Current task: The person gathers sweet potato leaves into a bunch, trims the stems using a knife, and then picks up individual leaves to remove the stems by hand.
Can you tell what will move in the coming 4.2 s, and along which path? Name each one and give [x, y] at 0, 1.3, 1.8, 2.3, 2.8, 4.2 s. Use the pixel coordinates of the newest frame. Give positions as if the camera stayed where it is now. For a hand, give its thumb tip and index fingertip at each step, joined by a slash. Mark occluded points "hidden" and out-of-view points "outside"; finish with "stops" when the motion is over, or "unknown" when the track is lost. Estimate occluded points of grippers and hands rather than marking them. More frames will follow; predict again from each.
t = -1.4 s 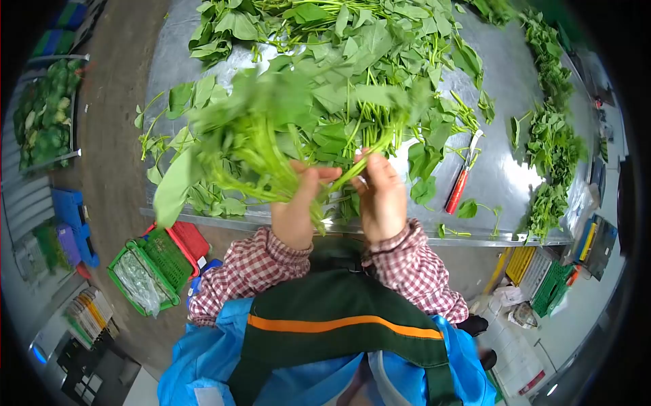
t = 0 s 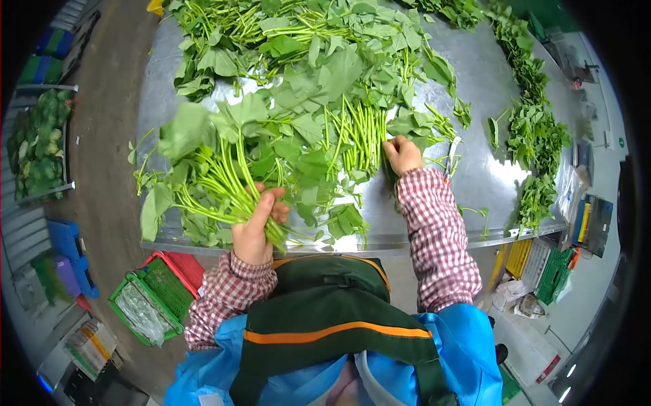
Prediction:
large bunch of sweet potato leaves: [219, 173] [253, 168] [201, 161] [225, 163] [243, 166] [189, 169]
left hand: [263, 196]/[259, 186] [299, 195]/[296, 190] [234, 179]/[244, 176] [261, 185]/[269, 186] [292, 196]/[293, 188] [230, 181]/[229, 171]
right hand: [385, 142]/[395, 145] [309, 216]/[317, 205] [341, 200]/[346, 191] [403, 154]/[397, 151] [332, 208]/[334, 196] [345, 154]/[363, 153]

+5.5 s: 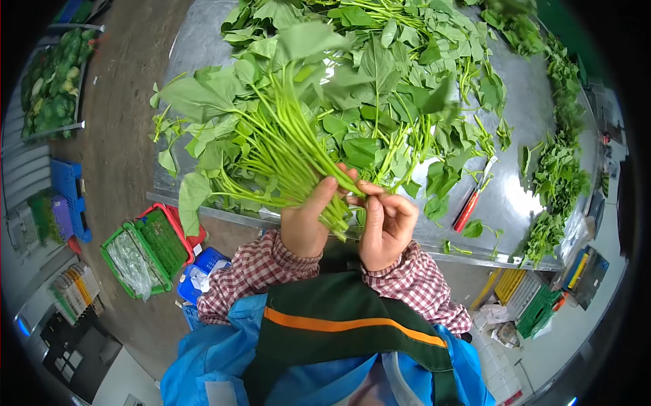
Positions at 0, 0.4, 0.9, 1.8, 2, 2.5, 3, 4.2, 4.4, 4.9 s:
large bunch of sweet potato leaves: [275, 137] [258, 129] [277, 130] [247, 123] [240, 129] [231, 139] [252, 130] [259, 132] [267, 132] [277, 135]
left hand: [328, 180]/[337, 166] [281, 166]/[291, 150] [335, 178]/[336, 160] [296, 149]/[299, 144] [304, 165]/[302, 153] [282, 181]/[287, 170] [290, 168]/[298, 158] [305, 180]/[314, 165] [314, 173]/[324, 165] [323, 181]/[322, 159]
right hand: [377, 203]/[383, 194] [424, 153]/[432, 147] [435, 166]/[430, 165] [380, 180]/[388, 161] [350, 91]/[368, 59] [442, 48]/[431, 50] [431, 165]/[428, 163] [410, 154]/[414, 157] [441, 160]/[435, 155] [332, 169]/[332, 160]

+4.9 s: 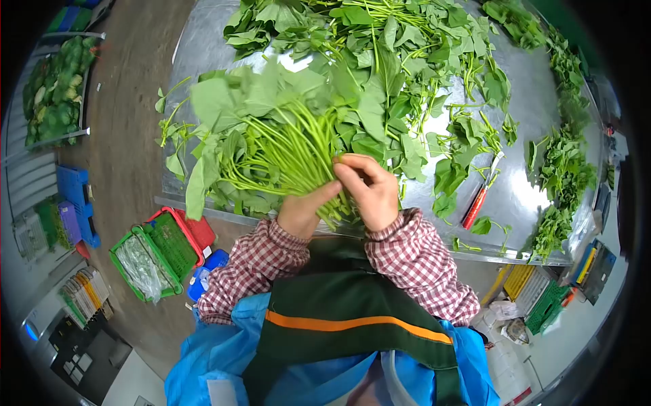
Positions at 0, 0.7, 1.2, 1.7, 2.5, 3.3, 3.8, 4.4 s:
large bunch of sweet potato leaves: [285, 137] [288, 126] [394, 107] [427, 220] [475, 250] [514, 249] [546, 196] [553, 195]
left hand: [332, 182]/[330, 160] [344, 203]/[349, 172] [364, 158]/[367, 135] [405, 140]/[426, 152] [513, 185]/[513, 195] [546, 146]/[540, 137] [539, 167]/[548, 158] [464, 152]/[461, 133]
right hand: [341, 170]/[340, 161] [416, 237]/[409, 232] [362, 193]/[388, 140] [435, 266]/[408, 245] [467, 295]/[465, 264] [523, 273]/[524, 259] [551, 222]/[562, 204] [503, 221]/[505, 209]

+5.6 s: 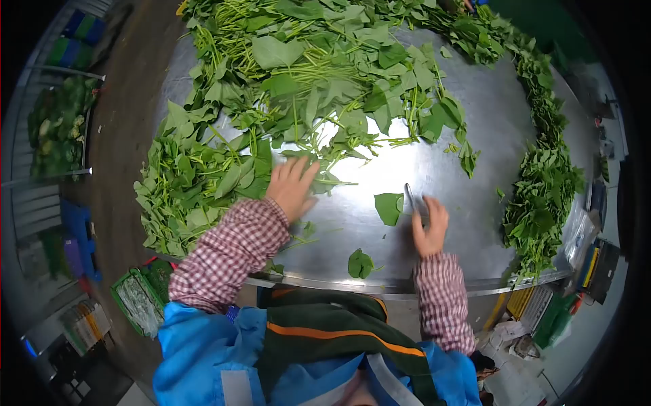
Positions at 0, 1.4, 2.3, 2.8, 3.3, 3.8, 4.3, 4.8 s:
red-handled knife: [416, 210] [426, 235] [426, 235] [424, 228] [421, 219] [341, 236] [363, 199] [323, 227]
bunch of long leafy stems: [341, 96] [318, 78] [249, 131] [253, 259] [242, 291] [267, 287] [264, 281] [277, 281]
left hand: [303, 184]/[313, 171] [185, 83]/[169, 79] [228, 175]/[218, 119] [294, 272]/[288, 238] [244, 275]/[265, 254] [264, 262]/[290, 252] [261, 260]/[285, 237] [280, 261]/[302, 249]
right hand: [416, 215]/[427, 197] [324, 122]/[316, 98] [273, 153]/[275, 118] [277, 311]/[282, 235] [411, 234]/[416, 215] [332, 271]/[321, 242] [327, 219]/[326, 209] [323, 242]/[317, 229]

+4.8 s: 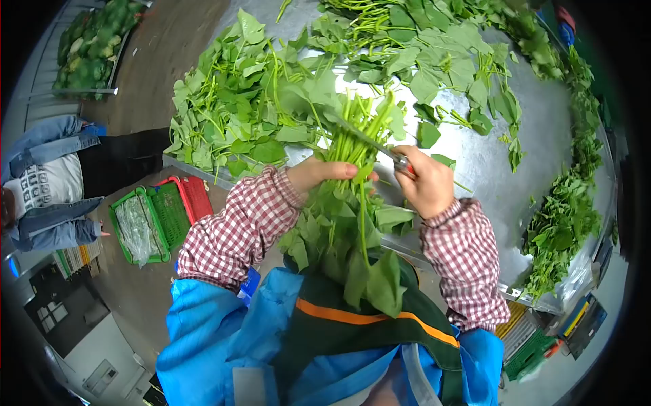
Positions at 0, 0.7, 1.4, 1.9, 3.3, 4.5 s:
red-handled knife: [395, 157] [389, 178] [428, 204] [456, 211] [477, 201] [477, 201]
bunch of long leafy stems: [346, 193] [337, 211] [315, 155] [443, 141] [428, 114] [331, 113]
left hand: [351, 173]/[370, 172] [360, 208]/[367, 190] [329, 181]/[341, 150] [459, 179]/[475, 172] [400, 144]/[413, 144] [308, 142]/[301, 125]
right hand: [399, 167]/[398, 150] [396, 186]/[401, 187] [418, 214]/[424, 203] [456, 220]/[460, 214] [424, 193]/[424, 189] [447, 169]/[460, 165]

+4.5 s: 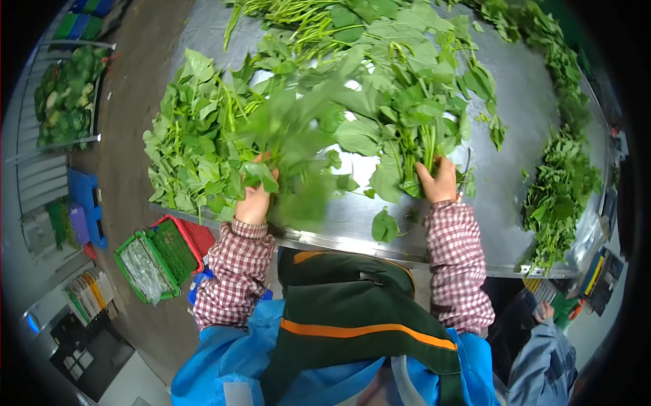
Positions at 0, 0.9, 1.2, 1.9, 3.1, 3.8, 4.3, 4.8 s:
bunch of long leafy stems: [290, 137] [343, 139] [343, 139] [343, 139] [343, 139] hidden hidden hidden
small bunch of leafy sprigs: [427, 132] [445, 153] [415, 152] [218, 176] [276, 160] [278, 143] [292, 159] [338, 177]
left hand: [271, 174]/[262, 157] [371, 205]/[376, 188] [418, 207]/[418, 198] [237, 167]/[236, 162] [314, 172]/[328, 158] [320, 194]/[331, 164] [324, 216]/[343, 194] [335, 233]/[347, 241]
right hand: [423, 166]/[437, 158] [449, 206]/[442, 192] [424, 217]/[420, 203] [393, 214]/[397, 207] [402, 227]/[392, 225] [337, 249]/[332, 253] [344, 194]/[331, 163] [376, 196]/[379, 191]

